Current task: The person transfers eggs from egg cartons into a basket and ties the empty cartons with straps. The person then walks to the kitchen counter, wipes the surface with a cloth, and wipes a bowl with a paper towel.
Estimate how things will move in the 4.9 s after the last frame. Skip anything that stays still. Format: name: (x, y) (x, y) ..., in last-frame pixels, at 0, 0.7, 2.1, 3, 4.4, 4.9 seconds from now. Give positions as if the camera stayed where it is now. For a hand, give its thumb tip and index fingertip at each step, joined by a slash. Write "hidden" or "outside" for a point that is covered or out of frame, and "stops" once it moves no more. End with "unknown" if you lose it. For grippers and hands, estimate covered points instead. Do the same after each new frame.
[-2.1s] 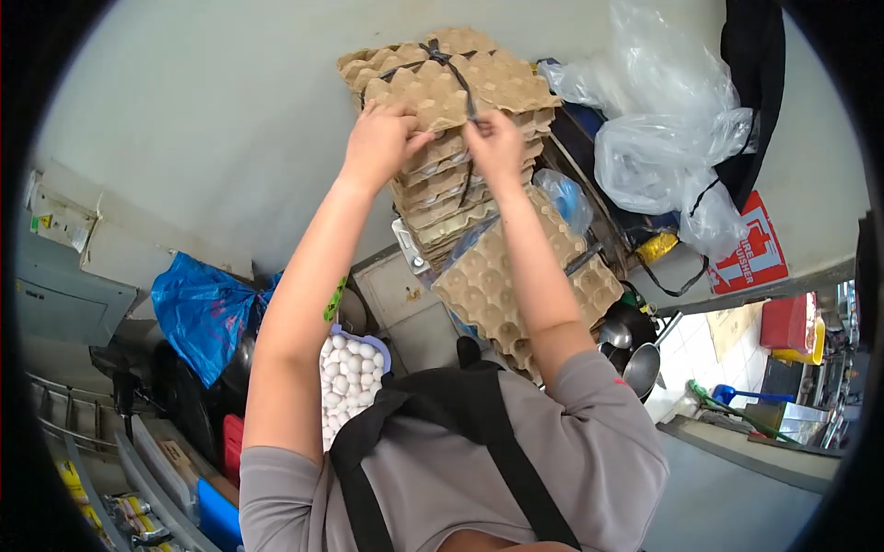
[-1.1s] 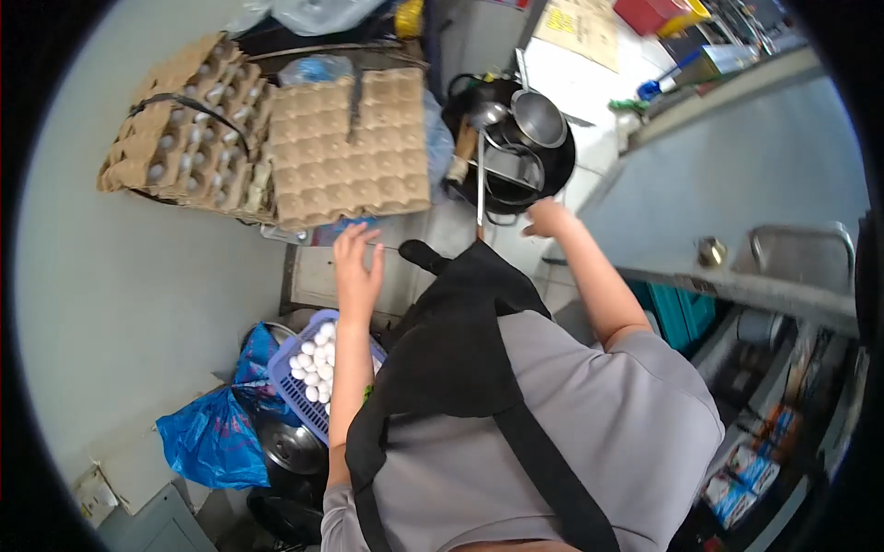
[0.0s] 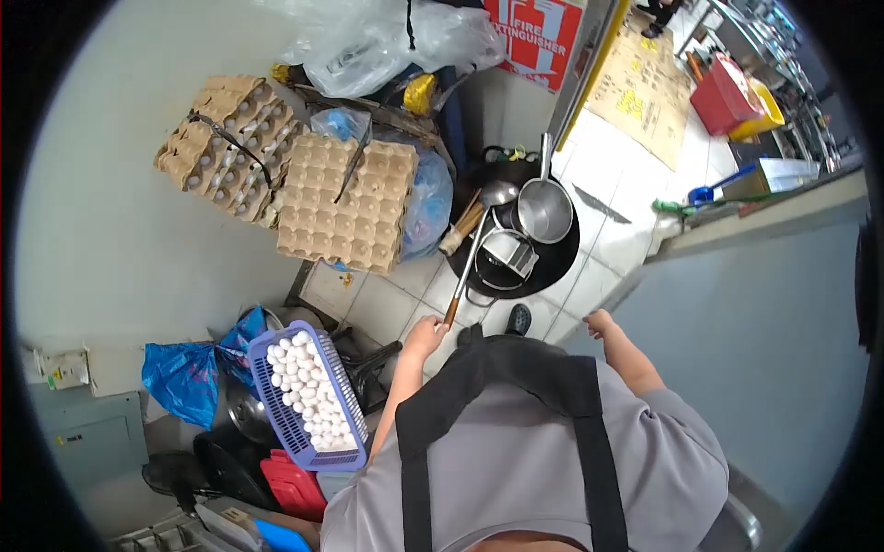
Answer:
left hand: (447, 327)/(440, 323) (581, 234)/(571, 223) (691, 96)/(686, 96) (679, 51)/(675, 52) outside outside
right hand: (581, 320)/(584, 323) (655, 281)/(654, 283) (700, 156)/(699, 162) (735, 94)/(734, 100) outside outside

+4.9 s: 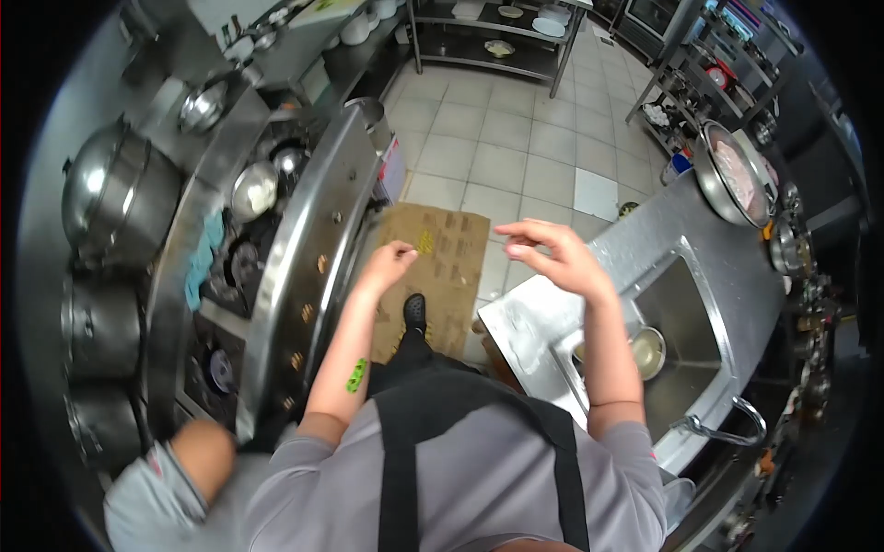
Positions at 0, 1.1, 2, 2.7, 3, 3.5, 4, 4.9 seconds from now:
left hand: (416, 255)/(411, 251) (513, 78)/(501, 82) (608, 2)/(613, 3) outside outside outside outside outside
right hand: (519, 245)/(507, 228) (612, 37)/(605, 37) (660, 33)/(659, 35) (636, 3)/(636, 5) (645, 10)/(647, 13) outside outside outside

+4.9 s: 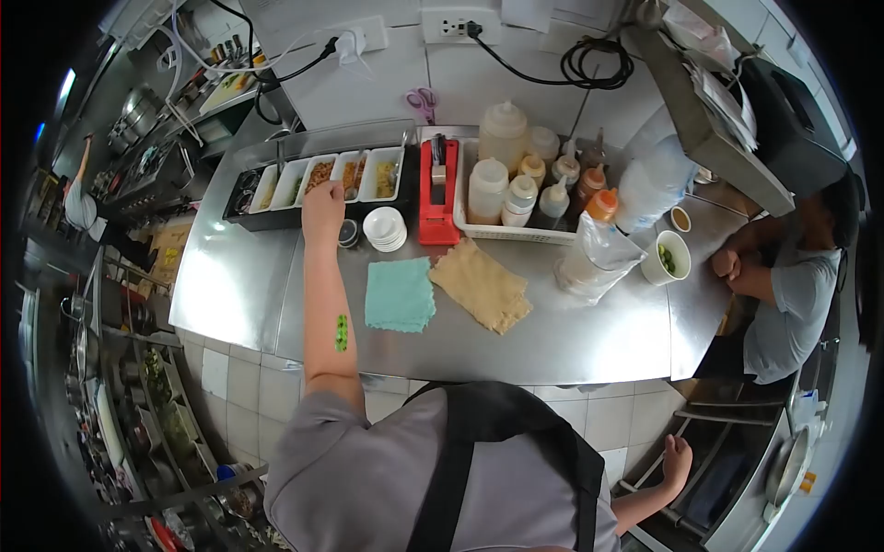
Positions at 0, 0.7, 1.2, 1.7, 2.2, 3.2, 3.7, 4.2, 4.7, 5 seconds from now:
pink-handled scissors: (423, 105) (423, 105) (423, 105) (423, 105) (423, 105) (399, 98) (263, 296) (182, 385) (140, 332) (121, 310)
tan cloth: (481, 286) (473, 274) (491, 275) (494, 275) (498, 281) stops
left hand: (338, 186)/(337, 184) (375, 120)/(369, 112) (380, 135)/(373, 129) (262, 206)/(262, 217) (270, 196)/(266, 207) (384, 86)/(379, 91) (260, 330)/(261, 319) (187, 410)/(181, 402) (140, 355)/(135, 344) (125, 340)/(124, 333)
right hand: (668, 439)/(669, 442) (471, 317)/(472, 288) (484, 314)/(487, 286) (488, 311)/(491, 284) (494, 315)/(498, 288) (567, 445)/(584, 435) (418, 410)/(414, 402) (184, 392)/(185, 395) (137, 336)/(139, 337) (115, 311)/(118, 314)

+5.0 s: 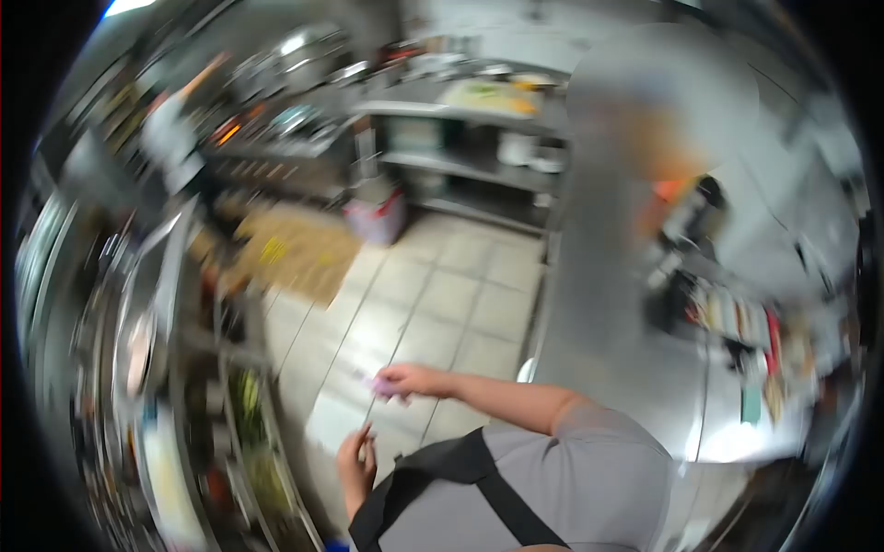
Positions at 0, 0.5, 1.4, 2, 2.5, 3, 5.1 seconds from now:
pink-handled scissors: (378, 385) (541, 412) (523, 447) (545, 458) (652, 488) (684, 425) (688, 414)
round white plate: hidden (530, 375) (530, 375) (530, 375) hidden hidden (594, 354)
left hand: (371, 443)/(371, 429) (412, 355)/(416, 347) (416, 411)/(422, 406) (417, 416)/(420, 409) (484, 418)/(479, 415) (493, 403)/(490, 405) (553, 353)/(542, 350)
right hand: (382, 394)/(380, 397) (538, 420)/(534, 420) (520, 453)/(522, 470) (541, 465)/(547, 478) (652, 491)/(651, 496) (687, 438)/(691, 436) unknown

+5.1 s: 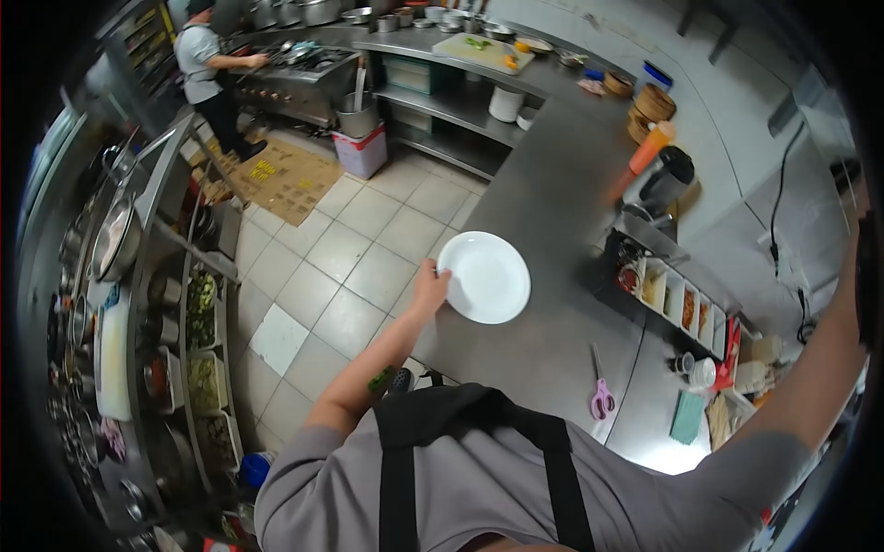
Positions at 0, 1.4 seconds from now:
round white plate: (483, 277) (419, 223)
left hand: (446, 271)/(437, 267) (367, 155)/(391, 159)

